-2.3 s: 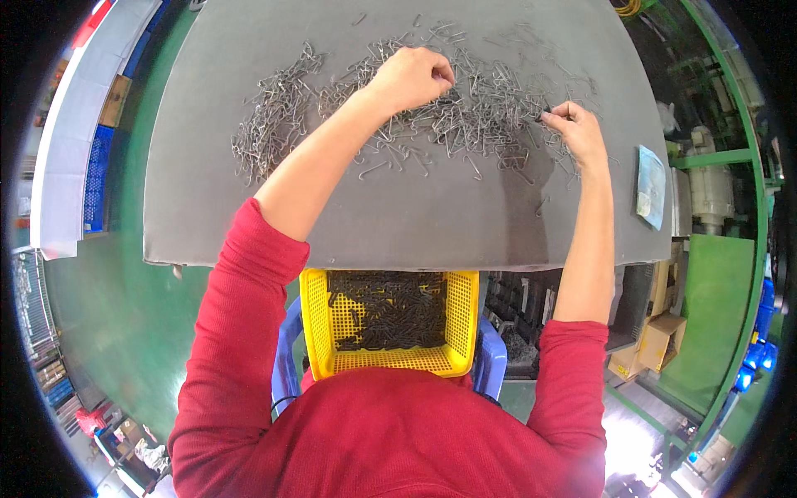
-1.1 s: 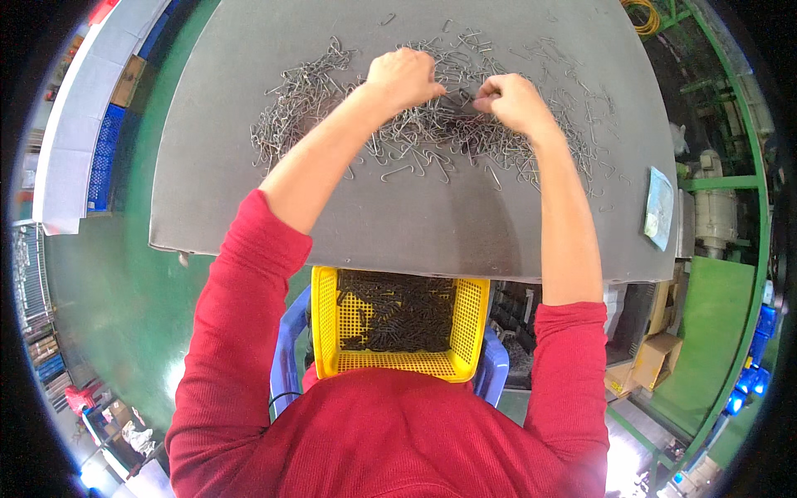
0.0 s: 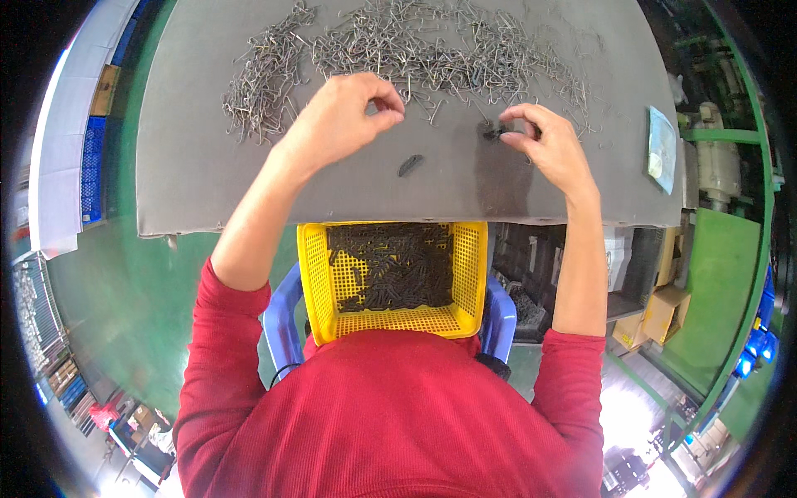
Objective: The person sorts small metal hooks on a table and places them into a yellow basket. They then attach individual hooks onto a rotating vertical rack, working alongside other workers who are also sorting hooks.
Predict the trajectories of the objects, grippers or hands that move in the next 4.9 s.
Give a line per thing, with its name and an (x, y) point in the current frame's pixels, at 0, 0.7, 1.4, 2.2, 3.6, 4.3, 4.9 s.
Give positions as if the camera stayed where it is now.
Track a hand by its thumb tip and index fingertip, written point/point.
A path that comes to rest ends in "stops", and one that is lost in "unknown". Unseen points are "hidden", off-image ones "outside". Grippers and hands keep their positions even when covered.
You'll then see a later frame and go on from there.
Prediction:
large pile of metal hooks: (405, 60) (422, 50) (424, 59) (405, 54) (412, 57) (412, 57) (433, 69)
left hand: (394, 116)/(395, 107) (433, 73)/(430, 61) (409, 45)/(412, 35) outside (220, 115)/(194, 108) (255, 9)/(243, 4) (443, 7)/outside
right hand: (511, 138)/(514, 127) (476, 82)/(486, 70) (528, 86)/(527, 76) (459, 86)/(452, 77) (604, 137)/(626, 134) (617, 65)/(628, 67) (458, 15)/outside

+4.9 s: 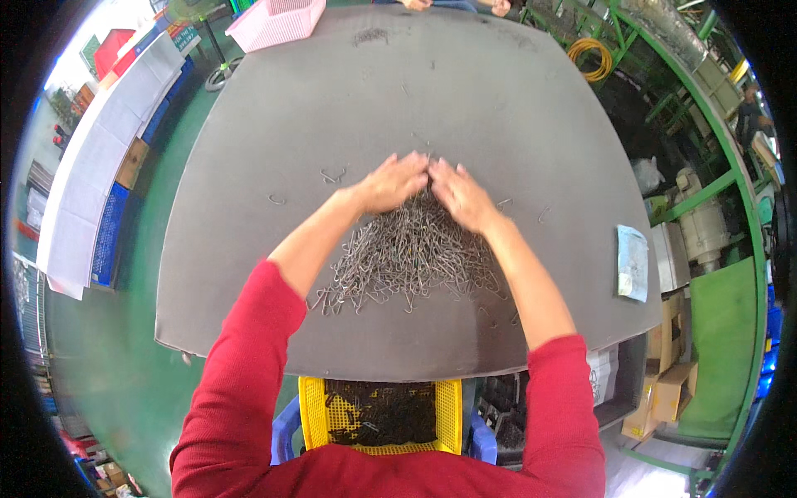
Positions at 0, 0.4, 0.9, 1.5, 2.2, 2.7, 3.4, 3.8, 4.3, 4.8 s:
large pile of metal hooks: (413, 243) (410, 245) (411, 234) (447, 237) (625, 268) (648, 374) (578, 407) stops
handful of loose metal hooks: hidden hidden hidden hidden (531, 279) (531, 279) (531, 279) (505, 258) (465, 285) (507, 284)
left hand: (421, 181)/(425, 161) (294, 236)/(281, 214) (287, 215)/(294, 199) (307, 215)/(307, 199) (312, 214)/(312, 197) (305, 213)/(307, 196) (289, 206)/(286, 193) (361, 168)/(341, 151) (404, 218)/(411, 193) (219, 280)/(222, 257)
right hand: (434, 188)/(429, 167) (527, 255)/(546, 235) (376, 312)/(383, 231) (451, 233)/(448, 198) (631, 256)/(636, 223) (653, 363)/(666, 339) (602, 387)/(611, 367) (556, 257)/(577, 240) (438, 279)/(442, 244) (454, 234)/(461, 208)

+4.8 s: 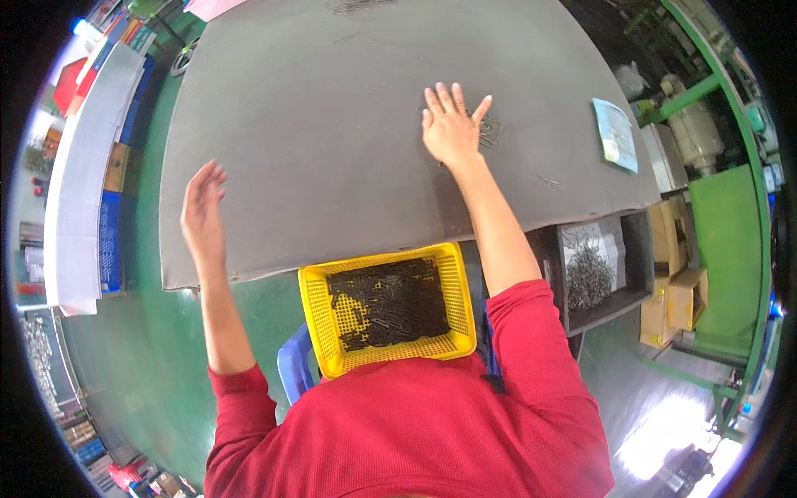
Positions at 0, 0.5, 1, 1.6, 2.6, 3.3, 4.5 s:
yellow plastic basket: (387, 308) (387, 308) (386, 344) (338, 292) (460, 84) stops
small pile of metal hooks: (361, 5) (361, 5) (361, 5) (361, 5) (361, 5) (423, 191) (460, 297)
left hand: (212, 181)/(213, 163) (292, 305)/(279, 283) (308, 347)/(293, 312) (268, 289)/(251, 270) (323, 212)/(306, 206) (410, 208)/(407, 186) (371, 290)/(368, 271)
right hand: (428, 112)/(431, 90) (598, 182)/(606, 169) (590, 206)/(601, 190) (519, 233)/(528, 198) (521, 85)/(533, 76) (424, 209)/(415, 183) (397, 291)/(395, 270)

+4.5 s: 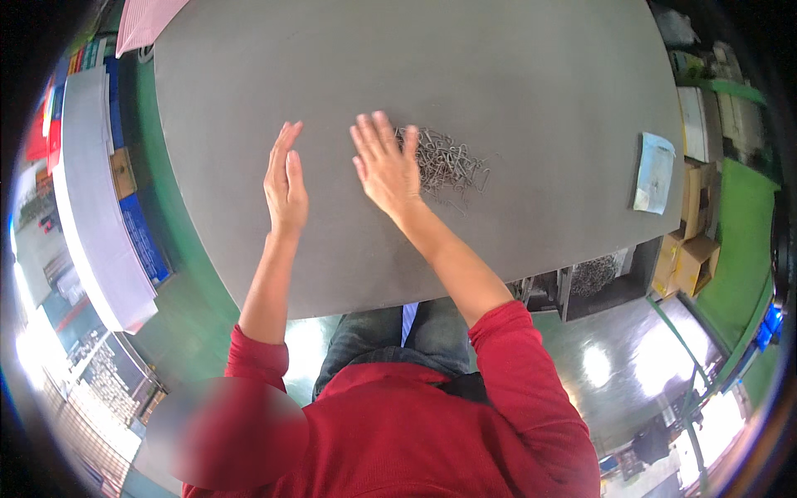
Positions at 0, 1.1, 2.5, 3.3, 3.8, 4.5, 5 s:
light blue basket of black parts: outside outside outside (290, 158) (333, 161) (211, 220) (179, 291)
left hand: (292, 151)/(296, 126) (374, 86)/(360, 64) outside (388, 245)/(370, 223) (262, 358)/(248, 347) (267, 406)/(263, 399) (180, 455)/(176, 451)
right hand: (359, 162)/(355, 131) (625, 236)/(635, 228) (598, 228)/(615, 219) (422, 204)/(433, 177) (394, 223)/(395, 209) (225, 268)/(232, 261) (177, 319)/(179, 313)

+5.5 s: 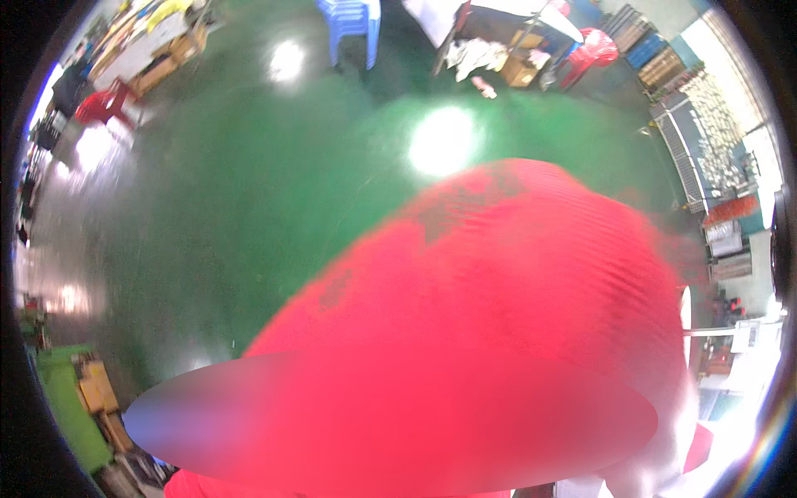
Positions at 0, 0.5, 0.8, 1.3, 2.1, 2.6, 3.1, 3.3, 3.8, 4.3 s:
light blue basket of black parts: (541, 355) (590, 175) (564, 78) (521, 18) (535, 5) (531, 4) outside outside (521, 14) outside
left hand: (603, 419)/(607, 416) (563, 92)/(560, 84) (543, 57)/(527, 64) (507, 15)/(507, 15) (509, 0)/(510, 4) outside outside outside (497, 12)/(487, 9) outside
right hand: (531, 382)/(531, 381) (594, 215)/(595, 216) (587, 115)/(587, 116) (557, 33)/(553, 38) (554, 3)/(558, 7) (544, 12)/(546, 16) outside/(534, 0) (535, 4)/(534, 5) (545, 12)/(549, 11) outside

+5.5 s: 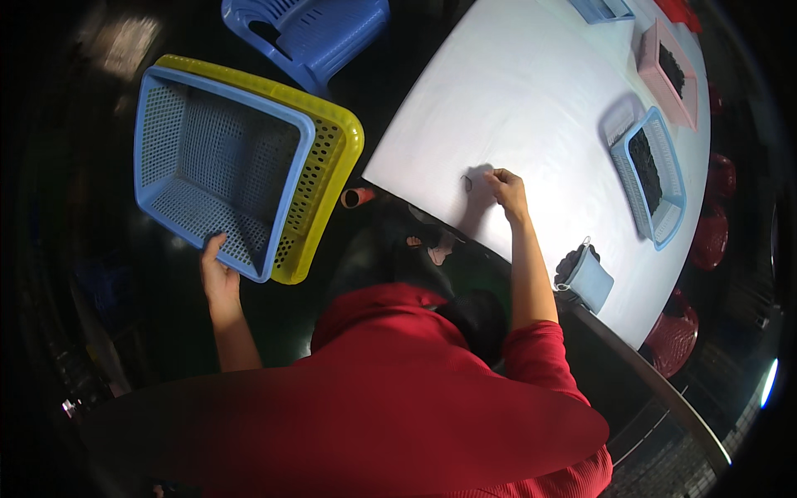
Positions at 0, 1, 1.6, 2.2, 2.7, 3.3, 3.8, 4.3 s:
nested empty blue and yellow baskets: (243, 171) (166, 307) (135, 397) (176, 430) (145, 411) hidden hidden hidden
single metal hook: (483, 178) outside (74, 256) (104, 233) (77, 230) hidden hidden (117, 38)
left hand: (222, 236)/(223, 226) (236, 304)/(240, 303) (165, 388)/(168, 386) (185, 433)/(192, 435) (132, 398)/(137, 409) (59, 191)/(54, 193) (75, 135)/(70, 138) (75, 75)/(70, 79)
right hand: (488, 176)/(488, 177) outside (75, 265)/(76, 265) (110, 223)/(110, 221) (78, 229)/(79, 227) (110, 133)/(109, 135) (114, 70)/(114, 70) (123, 36)/(126, 33)

